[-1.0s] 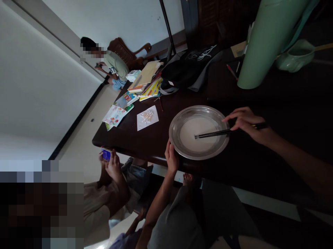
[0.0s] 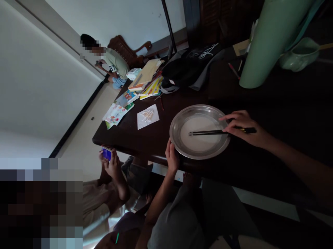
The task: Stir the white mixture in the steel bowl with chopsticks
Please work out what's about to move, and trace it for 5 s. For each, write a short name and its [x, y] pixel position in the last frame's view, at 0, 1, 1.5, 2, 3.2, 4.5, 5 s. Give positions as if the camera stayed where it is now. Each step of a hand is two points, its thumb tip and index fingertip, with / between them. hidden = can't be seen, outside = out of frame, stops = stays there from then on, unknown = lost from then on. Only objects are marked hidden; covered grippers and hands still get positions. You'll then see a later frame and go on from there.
pair of black chopsticks: [223, 132] [230, 125] [239, 125] [241, 127] [230, 126] [228, 128] [235, 125]
right hand: [229, 126]/[226, 131] [235, 120]/[231, 128] [242, 115]/[237, 128] [242, 116]/[236, 128] [234, 122]/[229, 128] [232, 124]/[230, 129] [237, 119]/[234, 127]

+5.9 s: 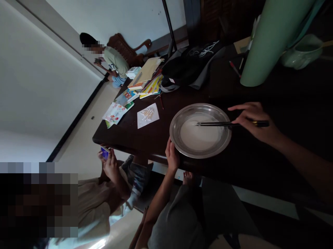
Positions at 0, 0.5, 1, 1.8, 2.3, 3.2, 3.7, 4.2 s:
pair of black chopsticks: [233, 124] [244, 124] [246, 124] [235, 124] [240, 121] [239, 119] [247, 121] [239, 127]
right hand: [237, 118]/[234, 127] [245, 114]/[240, 127] [249, 113]/[244, 127] [239, 115]/[238, 123] [237, 119]/[251, 112] [247, 110]/[246, 118] [257, 104]/[253, 116] [246, 111]/[243, 123]

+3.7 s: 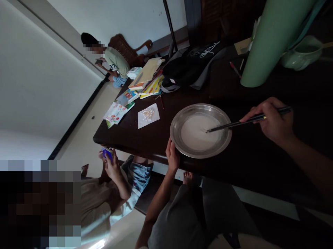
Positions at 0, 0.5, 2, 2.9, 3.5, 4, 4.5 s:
pair of black chopsticks: [247, 121] [239, 127] [229, 125] [235, 123] [243, 126] [234, 128] [228, 126]
right hand: [257, 104]/[253, 116] [246, 111]/[243, 123] [238, 118]/[233, 127] [242, 116]/[237, 126] [253, 111]/[246, 126] [241, 117]/[238, 128] [236, 122]/[232, 130]

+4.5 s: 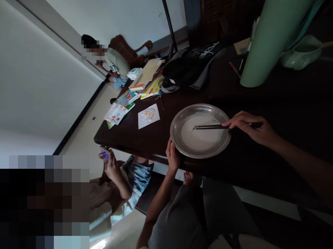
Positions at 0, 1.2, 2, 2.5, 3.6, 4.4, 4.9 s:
pair of black chopsticks: [228, 127] [235, 129] [244, 126] [242, 126] [227, 126] [227, 131] [224, 128]
right hand: [236, 122]/[232, 130] [241, 118]/[236, 129] [255, 110]/[246, 126] [252, 111]/[244, 126] [234, 124]/[230, 131] [236, 123]/[231, 132] [233, 129]/[227, 134]

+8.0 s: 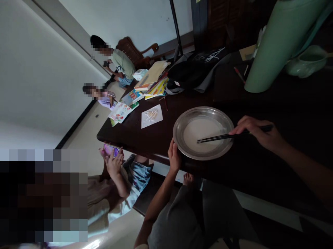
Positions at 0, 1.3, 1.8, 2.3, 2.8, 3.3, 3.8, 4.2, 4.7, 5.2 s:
pair of black chopsticks: [235, 135] [231, 132] [242, 129] [247, 130] [234, 135] [230, 132] [237, 129] [235, 129] [243, 130] [234, 135]
right hand: [245, 124]/[238, 135] [241, 125]/[235, 134] [250, 118]/[243, 131] [255, 116]/[247, 131] [246, 124]/[238, 135] [239, 128]/[232, 134] [246, 122]/[238, 131] [243, 123]/[236, 132] [251, 119]/[244, 132] [244, 125]/[238, 136]

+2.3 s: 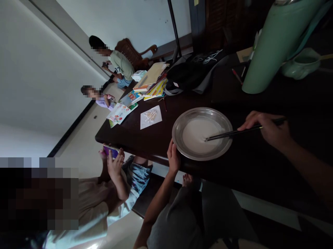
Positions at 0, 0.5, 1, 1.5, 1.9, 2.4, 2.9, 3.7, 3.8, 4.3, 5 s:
pair of black chopsticks: [245, 131] [232, 136] [228, 133] [234, 129] [233, 130] [240, 131] [232, 136] [235, 135] [229, 131] [236, 128] [232, 131]
right hand: [252, 117]/[245, 131] [243, 125]/[236, 135] [237, 129]/[230, 134] [243, 123]/[236, 132] [240, 124]/[234, 132] [248, 120]/[242, 133] [241, 125]/[236, 136] [243, 123]/[238, 134] [237, 127]/[231, 133] [243, 122]/[236, 131] [240, 125]/[234, 134]

